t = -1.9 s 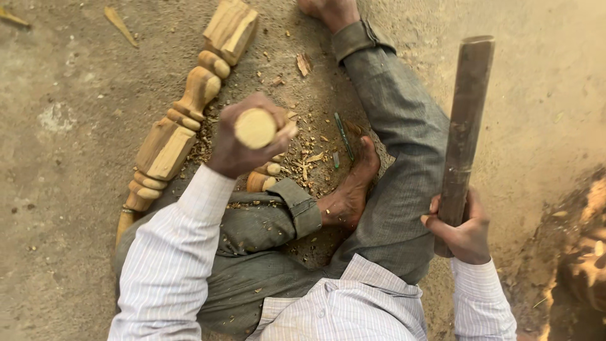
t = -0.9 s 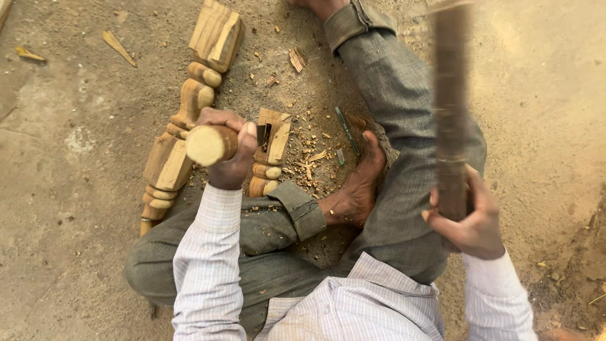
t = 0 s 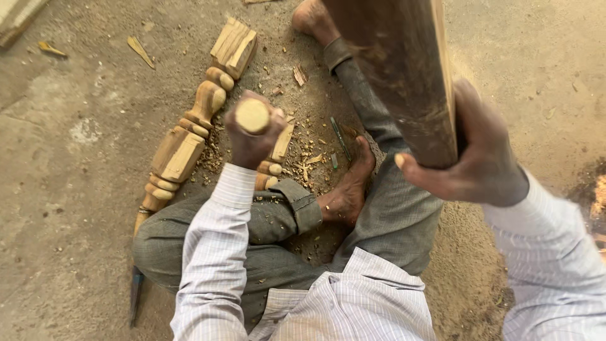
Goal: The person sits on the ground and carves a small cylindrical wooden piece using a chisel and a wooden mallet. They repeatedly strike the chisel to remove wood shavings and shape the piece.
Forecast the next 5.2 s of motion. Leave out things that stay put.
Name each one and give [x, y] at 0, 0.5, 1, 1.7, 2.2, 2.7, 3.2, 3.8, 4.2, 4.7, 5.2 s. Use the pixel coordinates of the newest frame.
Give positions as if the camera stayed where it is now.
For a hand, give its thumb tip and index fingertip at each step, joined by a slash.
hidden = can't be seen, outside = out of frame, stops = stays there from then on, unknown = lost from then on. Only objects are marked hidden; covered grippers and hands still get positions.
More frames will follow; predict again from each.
chisel with round wooden handle: [253, 118] [285, 103] [314, 119] [312, 119] [312, 118] [308, 113] [292, 114] [289, 113] [286, 113] [288, 109] [290, 107]
long dark wooden mallet: [402, 66] [441, 147] [443, 140] [443, 140] [470, 139] [463, 121] [492, 81] [319, 112] [465, 64] [422, 98] [492, 80]
left hand: [281, 110]/[272, 107] [317, 117]/[302, 91] [336, 133]/[323, 110] [336, 132]/[322, 111] [331, 129]/[319, 112] [324, 126]/[321, 104] [309, 127]/[305, 96] [309, 131]/[301, 97] [308, 123]/[300, 104] [304, 123]/[297, 106] [308, 121]/[301, 102]
right hand: [400, 162]/[417, 107] [415, 216]/[423, 186] [416, 215]/[422, 183] [416, 215]/[422, 185] [421, 194]/[431, 163] [404, 167]/[420, 132] [397, 154]/[405, 114] [395, 156]/[390, 126] [391, 165]/[389, 132] [392, 162]/[391, 126] [387, 161]/[391, 122]

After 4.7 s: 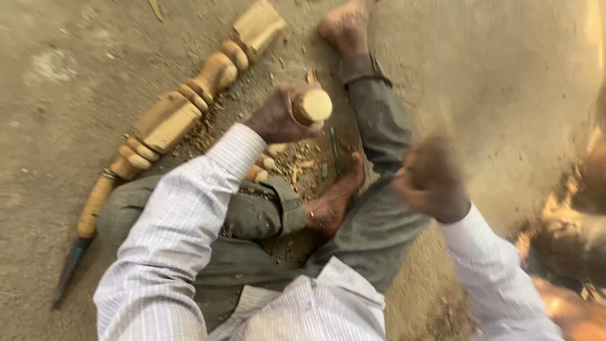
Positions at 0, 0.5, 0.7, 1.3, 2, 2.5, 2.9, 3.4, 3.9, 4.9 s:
chisel with round wooden handle: [307, 108] [308, 106] [308, 103] [307, 106] [305, 106] [305, 105] [314, 100] [322, 104] [337, 124] [340, 124]
long dark wooden mallet: [437, 133] [508, 134] [363, 100] [524, 84] [335, 120] [365, 127] [415, 190] [407, 184] stops
left hand: [318, 126]/[316, 107] [322, 125]/[321, 104] [325, 127]/[330, 108] [323, 122]/[323, 108] [323, 126]/[325, 110] [323, 123]/[322, 106] [339, 116]/[330, 98] [349, 128]/[345, 100] [348, 144]/[349, 121] [345, 144]/[355, 119]
right hand: [393, 183]/[403, 151] [392, 182]/[408, 147] [402, 194]/[413, 163] [434, 199]/[449, 170] [379, 189]/[388, 157] [384, 201]/[396, 166] [390, 241]/[403, 229] [384, 239]/[396, 224] stops

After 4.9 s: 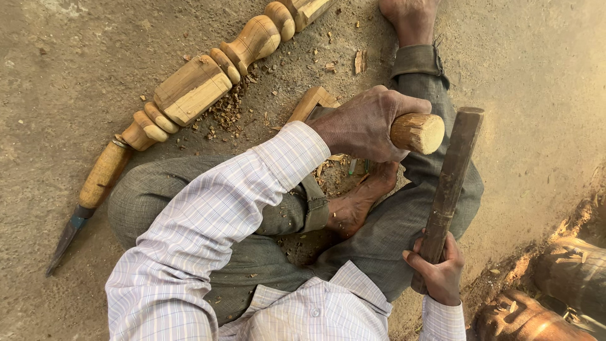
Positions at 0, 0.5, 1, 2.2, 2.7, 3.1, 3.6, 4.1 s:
chisel with round wooden handle: [402, 132] [400, 130] [393, 135] [364, 128] [362, 122] [361, 118] [375, 130] [381, 131]
long dark wooden mallet: [448, 197] [447, 196] [448, 198] [440, 140] [383, 145] [476, 161] [461, 181] [460, 179]
left hand: [403, 156]/[423, 131] [403, 153]/[419, 128] [397, 159]/[411, 132] [374, 157]/[388, 128] [366, 150]/[379, 124] [378, 141]/[386, 119] [385, 151]/[392, 131] [391, 151]/[398, 130]
right hand: [407, 253]/[424, 234] [406, 254]/[423, 234] [408, 257]/[425, 235] [434, 227]/[461, 199] [426, 215]/[444, 188] [422, 240]/[443, 215] [410, 243]/[429, 221] [409, 242]/[427, 219]

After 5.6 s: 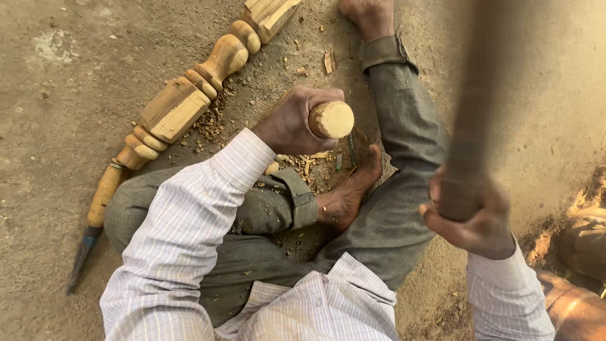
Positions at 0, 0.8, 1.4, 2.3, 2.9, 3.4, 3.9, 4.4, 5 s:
chisel with round wooden handle: [324, 121] [320, 115] [319, 117] [320, 117] [339, 109] [344, 115] [349, 111] [350, 116] [333, 113]
long dark wooden mallet: [481, 104] [373, 117] [452, 100] [390, 131] [422, 166] [423, 166] [451, 139] [452, 130] [394, 116]
left hand: [339, 138]/[342, 116] [335, 138]/[341, 112] [330, 138]/[331, 117] [329, 138]/[332, 111] [361, 129]/[359, 104] [360, 133]/[360, 110] [362, 128]/[364, 104] [360, 136]/[363, 110] [343, 133]/[347, 106]
right hand: [418, 203]/[437, 175] [424, 201]/[435, 167] [438, 204]/[460, 167] [410, 217]/[422, 184] [393, 229]/[406, 204] [392, 230]/[405, 207] [398, 230]/[413, 196] [399, 224]/[413, 192] [413, 207]/[430, 176]

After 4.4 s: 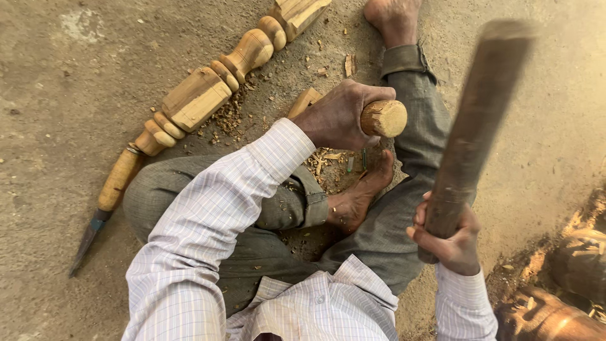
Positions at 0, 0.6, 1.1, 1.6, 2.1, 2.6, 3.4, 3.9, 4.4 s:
chisel with round wooden handle: [374, 118] [356, 114] [352, 116] [345, 111] [338, 105] [340, 53] [327, 72] [340, 77] [343, 77]
long dark wooden mallet: [471, 140] [414, 122] [445, 133] [377, 132] [411, 136] [447, 181] [435, 178] stops
left hand: [381, 138]/[388, 113] [364, 134]/[371, 108] [360, 134]/[366, 111] [356, 132]/[369, 105] [351, 123]/[355, 98] [378, 80]/[369, 46] [360, 80]/[349, 61] [371, 85]/[361, 63] [373, 84]/[364, 62]
right hand: [411, 229]/[427, 198] [426, 213]/[446, 183] [420, 202]/[441, 176] [421, 205]/[435, 170] [417, 214]/[436, 181] [405, 240]/[421, 218] [401, 239]/[414, 216] stops

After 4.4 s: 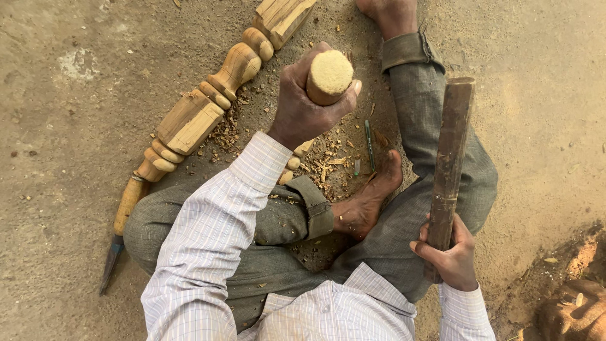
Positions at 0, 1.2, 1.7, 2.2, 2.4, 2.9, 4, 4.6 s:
chisel with round wooden handle: [326, 85] [332, 98] [308, 98] [317, 85] [320, 85] [317, 111] [312, 92] [331, 100]
long dark wooden mallet: [448, 176] [408, 98] [588, 107] [507, 88] [484, 90] [378, 108] [449, 101] [420, 99]
left hand: [360, 89]/[346, 67] [358, 109]/[344, 89] [339, 100]/[331, 84] [349, 90]/[337, 67] [353, 92]/[340, 72] [354, 113]/[345, 87] [347, 95]/[335, 82] [359, 112]/[347, 82]
right hand: [415, 244]/[429, 219] [457, 205]/[471, 157] [483, 205]/[509, 166] [451, 207]/[473, 170] [443, 200]/[463, 165] [449, 197]/[461, 156] [441, 206]/[461, 173] [429, 205]/[447, 172]

